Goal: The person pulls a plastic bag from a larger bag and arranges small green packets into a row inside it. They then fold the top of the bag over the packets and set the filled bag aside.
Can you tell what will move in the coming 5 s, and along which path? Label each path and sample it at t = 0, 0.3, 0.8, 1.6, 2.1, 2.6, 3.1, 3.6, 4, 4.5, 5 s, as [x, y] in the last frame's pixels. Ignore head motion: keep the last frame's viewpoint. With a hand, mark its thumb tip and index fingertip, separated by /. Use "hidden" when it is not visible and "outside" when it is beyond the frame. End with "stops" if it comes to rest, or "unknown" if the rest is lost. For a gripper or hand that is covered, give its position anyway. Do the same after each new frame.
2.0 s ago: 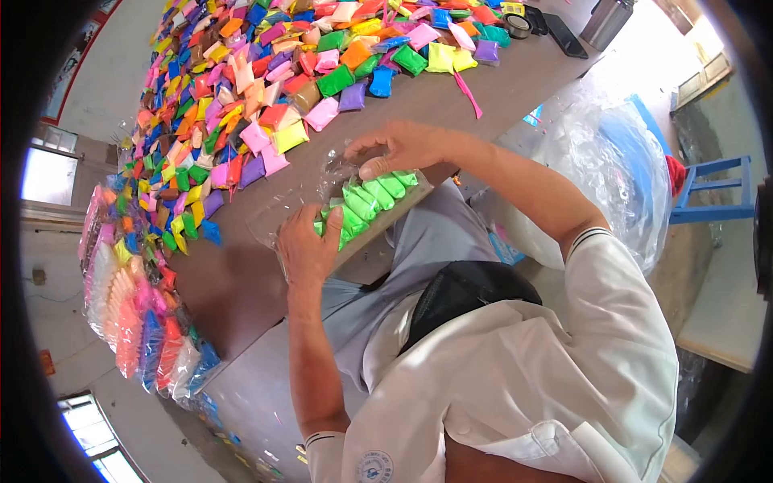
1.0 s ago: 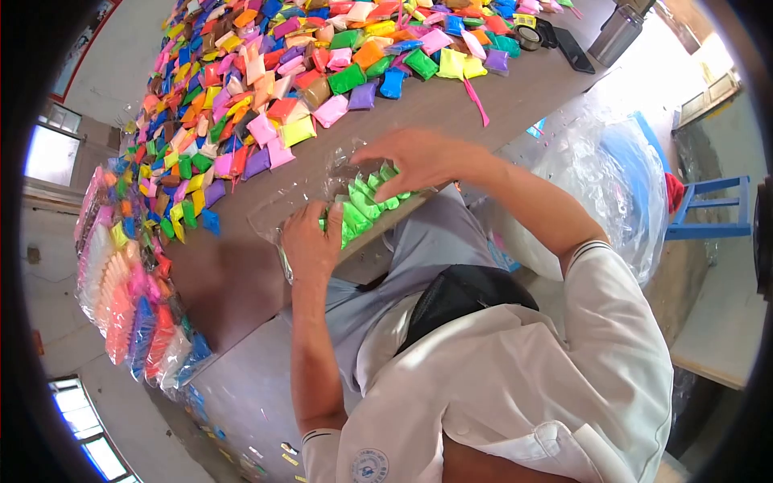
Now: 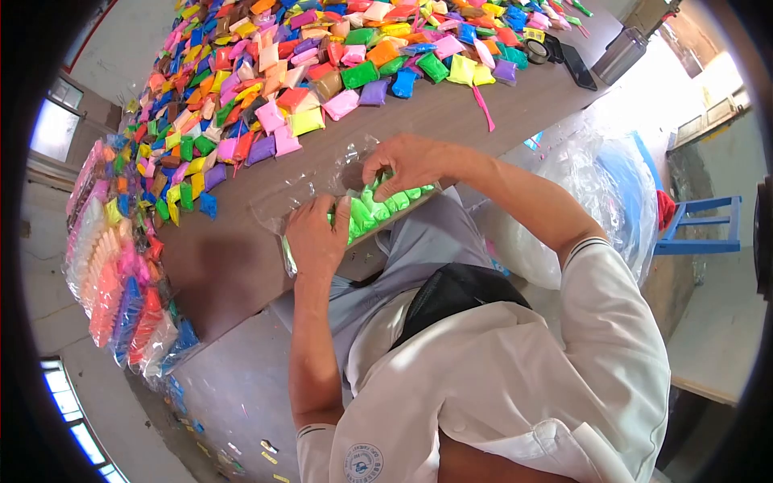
left hand: [347, 200]/[331, 210] [347, 201]/[332, 211] [346, 200]/[332, 211] [341, 200]/[331, 208] [339, 203]/[332, 208] [337, 219]/[330, 214] [263, 234]/[258, 230] [236, 234]/[273, 248] [244, 209]/[267, 240] [266, 229]/[275, 252] [265, 237]/[277, 260]
right hand: [382, 201]/[370, 181] [372, 190]/[360, 169] [347, 169]/[339, 148] [341, 180]/[338, 174] [355, 203]/[346, 190] [357, 205]/[354, 195] [358, 203]/[352, 196] [363, 208]/[357, 208] stops

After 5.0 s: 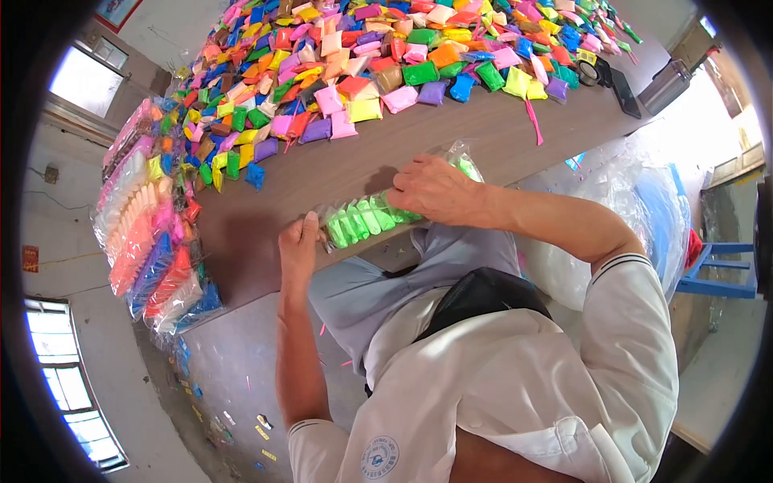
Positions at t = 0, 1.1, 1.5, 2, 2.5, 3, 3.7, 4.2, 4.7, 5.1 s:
left hand: [312, 213]/[320, 237] [303, 194]/[316, 225] [318, 215]/[323, 239] [320, 221]/[323, 239] [318, 225]/[324, 239] stops
right hand: [412, 203]/[409, 199] [411, 206]/[411, 200] [412, 206]/[411, 199] [441, 206]/[437, 194] [475, 141]/[477, 155] [478, 146]/[479, 156] [481, 166]/[483, 159] [430, 221]/[425, 189] [411, 226]/[399, 200] [403, 238]/[387, 207]

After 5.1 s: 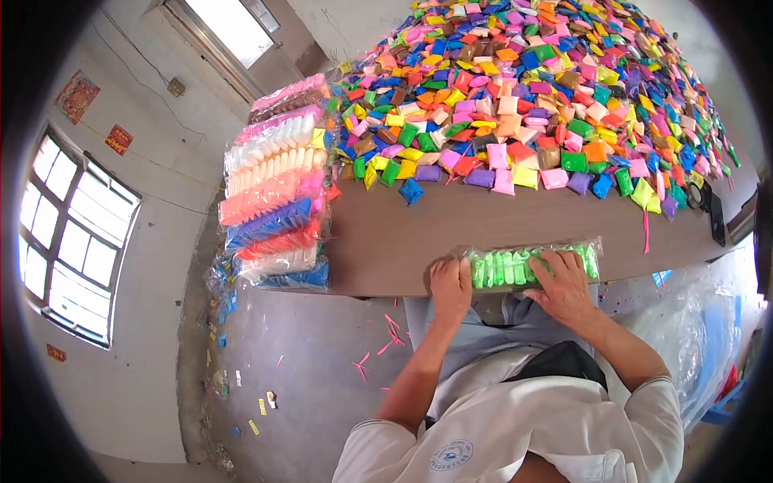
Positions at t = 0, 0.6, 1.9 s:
clear plastic bag of green packets: [530, 266] [531, 248] [427, 166]
right hand: [533, 293]/[535, 263] [531, 259]/[532, 245] [424, 153]/[436, 159]

